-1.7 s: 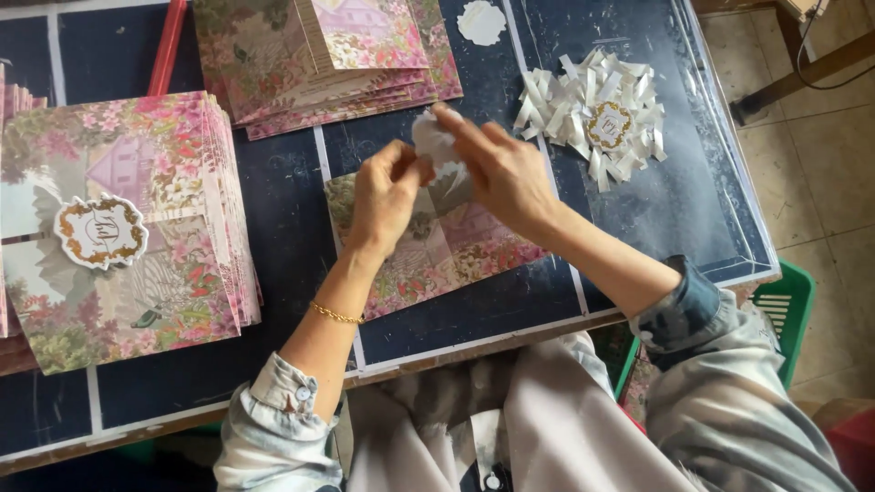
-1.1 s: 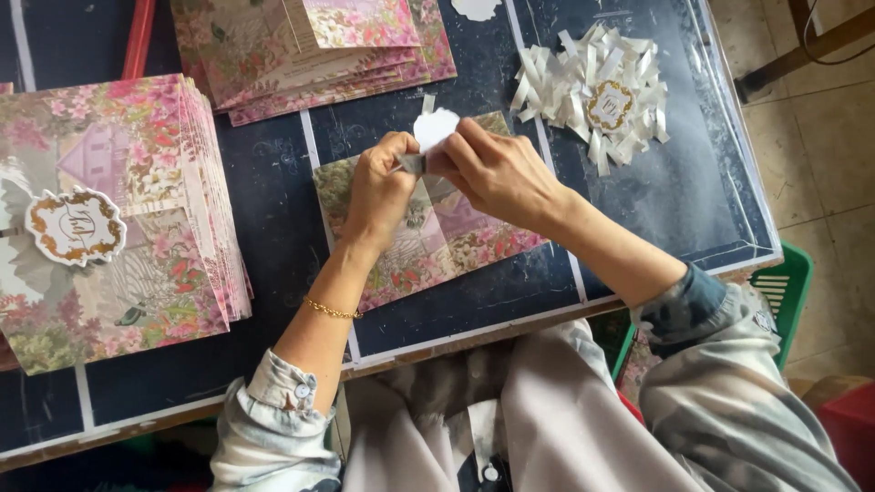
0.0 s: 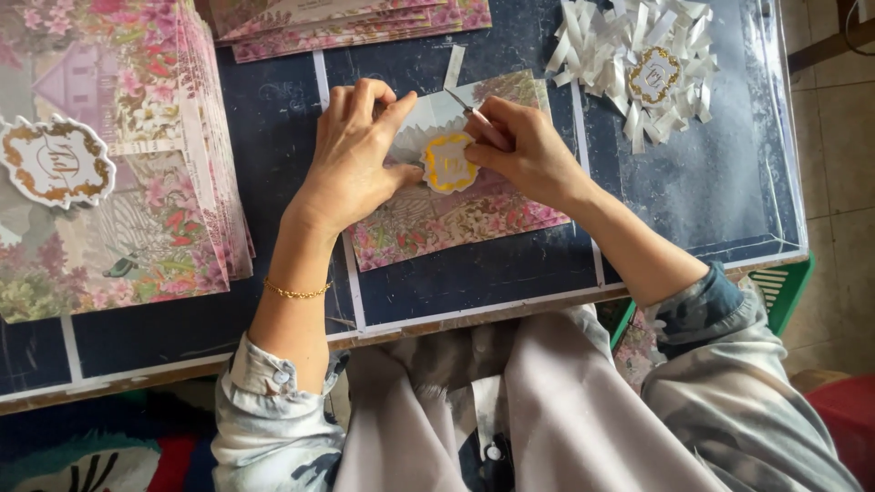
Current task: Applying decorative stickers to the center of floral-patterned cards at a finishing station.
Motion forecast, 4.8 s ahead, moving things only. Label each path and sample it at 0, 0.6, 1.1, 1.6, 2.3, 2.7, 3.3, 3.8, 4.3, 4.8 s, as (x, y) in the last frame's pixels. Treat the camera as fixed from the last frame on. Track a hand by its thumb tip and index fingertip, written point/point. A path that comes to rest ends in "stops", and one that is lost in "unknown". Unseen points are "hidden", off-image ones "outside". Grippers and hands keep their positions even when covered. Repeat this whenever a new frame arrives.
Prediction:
pink craft knife: (481, 124) (474, 131) (467, 131) (463, 131) (435, 185) (444, 191) hidden hidden hidden hidden
gold-framed monogram sticker: (450, 161) (445, 167) (445, 167) (445, 166) (444, 161) (446, 160) (410, 295) (432, 278) (454, 259) (479, 239)
floral gatefold card: (451, 178) (451, 178) (451, 178) (451, 178) (451, 178) (451, 178) (413, 309) (445, 290) (480, 273) (516, 256)
floral gatefold card: (328, 8) (328, 8) (328, 8) (328, 8) outside outside (430, 114) (433, 100) (443, 95) (417, 100)
left hand: (419, 172)/(412, 96) (410, 164)/(407, 99) (419, 172)/(407, 99) (421, 169)/(406, 98) (326, 27)/outside outside (358, 141)/(344, 62) (337, 102)/(321, 21) (363, 100)/(355, 15) (319, 121)/(303, 21)
right hand: (466, 150)/(509, 143) (461, 151)/(493, 150) (463, 150)/(478, 147) (467, 148)/(480, 146) (449, 187)/(445, 164) (450, 196)/(448, 163) (453, 365)/(457, 305) (467, 328)/(452, 317) unknown

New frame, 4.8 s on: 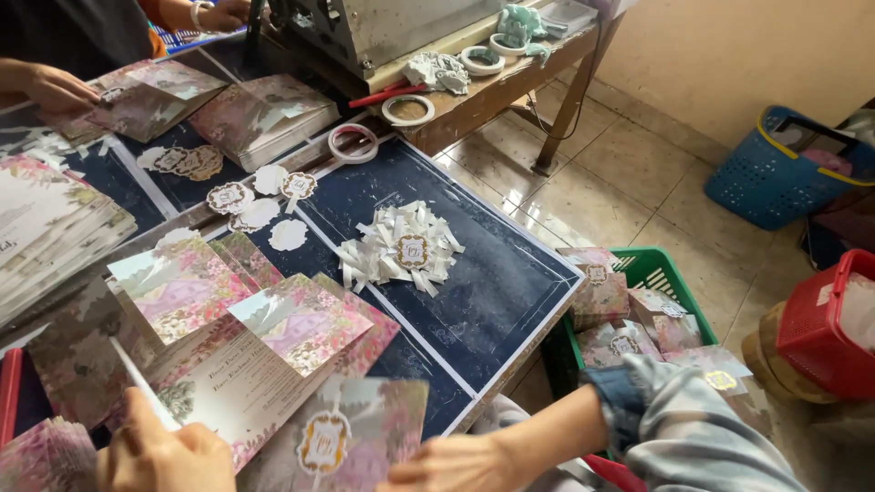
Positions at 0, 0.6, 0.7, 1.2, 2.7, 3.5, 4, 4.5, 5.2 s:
pink craft knife: hidden (423, 393) (431, 394) (454, 369) (359, 382) hidden hidden hidden (317, 330)
gold-framed monogram sticker: (288, 235) (288, 235) (288, 235) (288, 235) (288, 235) (285, 247) (271, 345) (275, 346) (290, 342)
floral gatefold card: (335, 440) (380, 398) (399, 391) (371, 451) hidden hidden hidden hidden hidden
floral gatefold card: (246, 376) (269, 404) (269, 420) (229, 419) (309, 420) stops
left hand: (166, 443)/(129, 392) outside/(78, 454) outside/(97, 464) outside (373, 459)/(301, 440) (299, 364)/(297, 375) (267, 357)/(279, 373) (273, 361)/(287, 376) (247, 368)/(274, 369)
right hand: outside/(399, 484) (431, 375)/(418, 374) (429, 375)/(424, 367) (437, 369)/(435, 347) (359, 395)/(341, 370) (293, 259)/(299, 225) (279, 323)/(286, 306) (325, 291)/(298, 274) (312, 342)/(326, 344)

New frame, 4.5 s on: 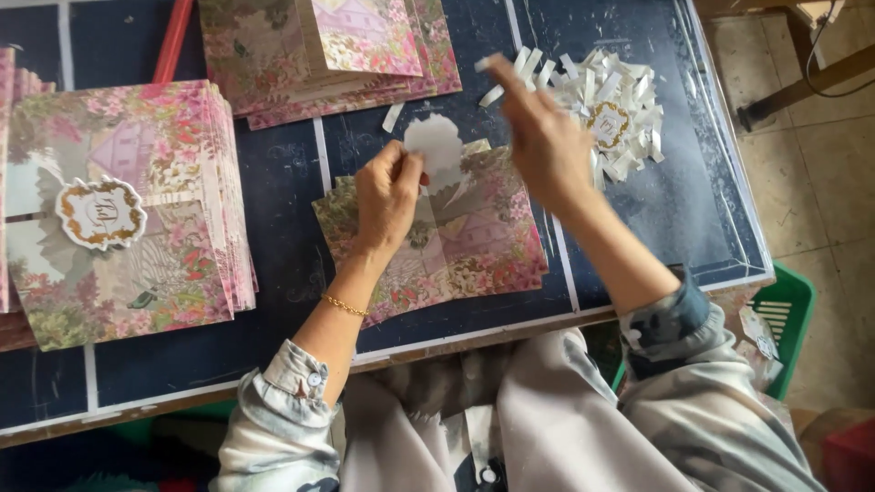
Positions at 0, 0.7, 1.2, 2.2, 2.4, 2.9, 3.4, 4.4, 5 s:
pink craft knife: hidden (484, 152) (472, 193) (462, 201) (457, 205) (438, 271) (453, 310) hidden hidden
gold-framed monogram sticker: (432, 142) (451, 148) (439, 227) (435, 230) (436, 231) (437, 233) (441, 233) hidden hidden
floral gatefold card: (314, 41) (314, 41) (314, 41) (314, 41) (314, 41) (340, 73) (372, 163) (434, 233) (434, 235)
left hand: (421, 157)/(425, 180) (400, 148)/(420, 165) (405, 241)/(408, 201) (420, 244)/(415, 210) (419, 247)/(418, 215) (302, 85)/(284, 31) (370, 204)/(351, 155) (451, 212)/(430, 223) (450, 194)/(432, 210)
right hand: (507, 114)/(494, 76) (472, 161)/(485, 173) (458, 227)/(462, 217) (455, 233)/(445, 211) (459, 232)/(453, 210) (446, 269)/(439, 242) (462, 282)/(464, 275) (497, 80)/(525, 90) unknown

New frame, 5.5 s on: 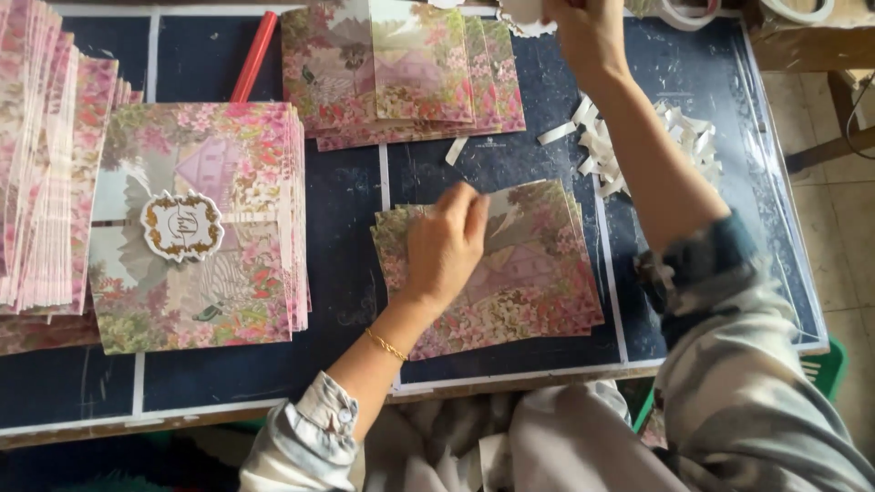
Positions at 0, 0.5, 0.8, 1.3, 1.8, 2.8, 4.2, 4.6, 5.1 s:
pink craft knife: hidden (498, 173) (514, 188) (541, 213) (523, 235) (505, 240) hidden (622, 390) (521, 308)
gold-framed monogram sticker: (526, 14) (469, 169) (495, 191) (499, 195) (496, 261) (481, 263) hidden hidden hidden
floral gatefold card: (376, 66) (376, 66) (376, 66) (376, 66) (376, 66) (376, 66) (447, 239) (476, 282) (478, 281)
left hand: (489, 202)/(478, 209) (461, 190)/(464, 208) (482, 207)/(475, 228) (482, 209)/(478, 236) (451, 185)/(467, 199) (456, 189)/(470, 198) (496, 182)/(513, 165) (535, 310)/(530, 294) (479, 278)/(452, 230)
right hand: (535, 15)/(552, 21) (502, 189)/(490, 154) (564, 178)/(548, 146) (523, 224)/(539, 199) (505, 259)/(517, 243) (489, 263)/(502, 244) (514, 283)/(495, 269) (596, 372)/(579, 332) (532, 313)/(532, 266)

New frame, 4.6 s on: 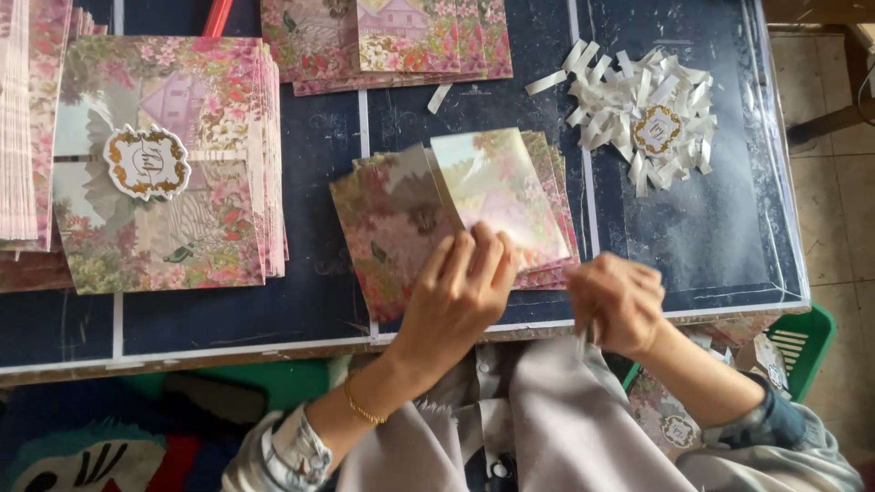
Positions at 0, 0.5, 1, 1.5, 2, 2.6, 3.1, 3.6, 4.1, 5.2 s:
pink craft knife: (591, 332) (499, 258) hidden hidden hidden hidden hidden hidden (530, 46) hidden
gold-framed monogram sticker: hidden hidden hidden hidden outside (489, 19) (464, 108) (461, 112) (507, 79) (465, 123)
floral gatefold card: (444, 219) (452, 226) (466, 219) stops
left hand: (507, 252)/(501, 235) (455, 224)/(429, 175) (492, 200)/(491, 145) (491, 206)/(492, 156) (493, 204)/(495, 155) (474, 182)/(473, 151) (439, 129)/(444, 148) (427, 133)/(423, 99) (445, 134)/(435, 91) (452, 144)/(448, 174)
right hand: (565, 314)/(552, 277) (510, 264)/(510, 214) outside outside outside unknown

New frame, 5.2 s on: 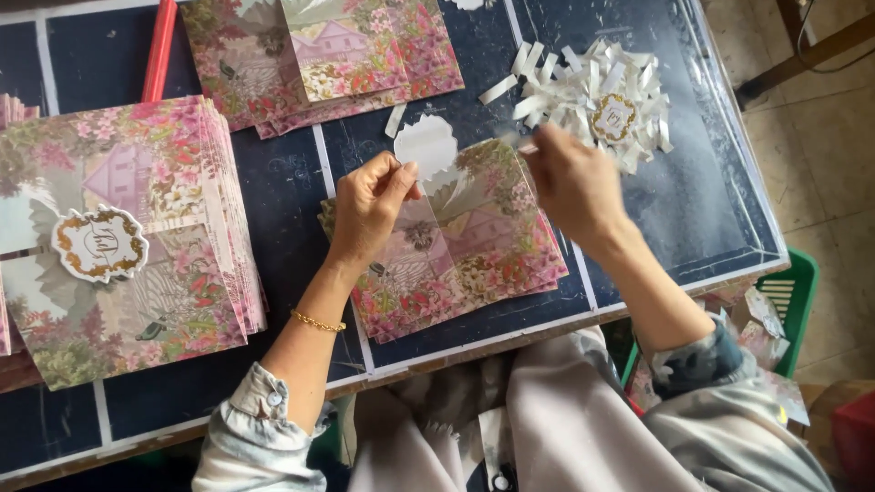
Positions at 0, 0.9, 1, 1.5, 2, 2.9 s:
pink craft knife: hidden (584, 118) (563, 118) (484, 195) (522, 161) (489, 190)
gold-framed monogram sticker: (425, 146) (540, 125) (517, 150) (446, 226) (466, 172) (453, 231)
left hand: (416, 169)/(417, 199) (402, 183)/(427, 165) (405, 186)/(429, 170) (417, 187)/(419, 168) (425, 183)/(429, 188) (492, 82)/(494, 85)
right hand: (519, 157)/(535, 157) (567, 127)/(581, 142) (537, 152)/(551, 161) (468, 225)/(463, 201) (486, 185)/(488, 157) (471, 230)/(502, 217)

